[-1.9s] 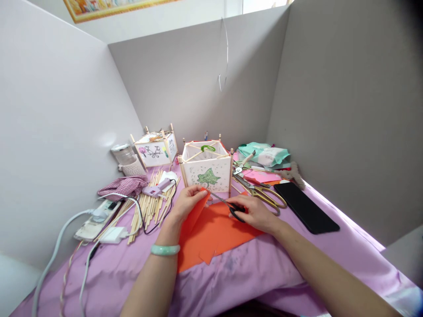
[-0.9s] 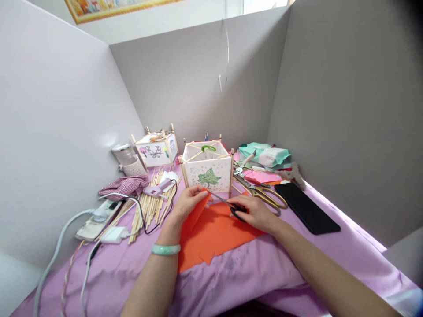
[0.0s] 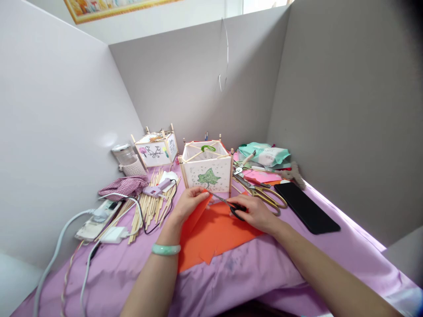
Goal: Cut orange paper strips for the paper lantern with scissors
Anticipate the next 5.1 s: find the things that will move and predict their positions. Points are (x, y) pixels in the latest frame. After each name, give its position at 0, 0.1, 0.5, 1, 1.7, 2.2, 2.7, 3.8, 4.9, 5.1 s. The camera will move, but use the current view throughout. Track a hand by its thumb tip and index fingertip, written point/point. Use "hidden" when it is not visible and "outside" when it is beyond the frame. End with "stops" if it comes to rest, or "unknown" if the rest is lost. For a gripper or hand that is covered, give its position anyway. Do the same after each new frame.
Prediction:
black-handled scissors: (229, 203) (229, 203) (229, 204) (228, 203) (230, 203) (230, 202) (234, 197) (241, 180) (234, 214) (236, 217)
folded orange paper strip: (195, 215) (195, 215) (195, 215) (195, 215) (195, 214) (194, 214) (193, 208) (190, 207) (185, 202) (184, 202)
left hand: (211, 194)/(209, 196) (211, 194)/(209, 196) (211, 194)/(209, 197) (212, 196)/(211, 198) (212, 195)/(211, 197) (209, 192)/(207, 194) (194, 183)/(194, 186) (185, 184)/(183, 185) (175, 180)/(174, 182) (176, 180)/(175, 182)
right hand: (236, 210)/(227, 202) (236, 210)/(226, 201) (236, 211)/(226, 202) (236, 210)/(226, 202) (237, 209)/(226, 201) (237, 208)/(227, 200) (238, 204)/(231, 193) (241, 183)/(236, 176) (246, 220)/(230, 206) (249, 224)/(231, 211)

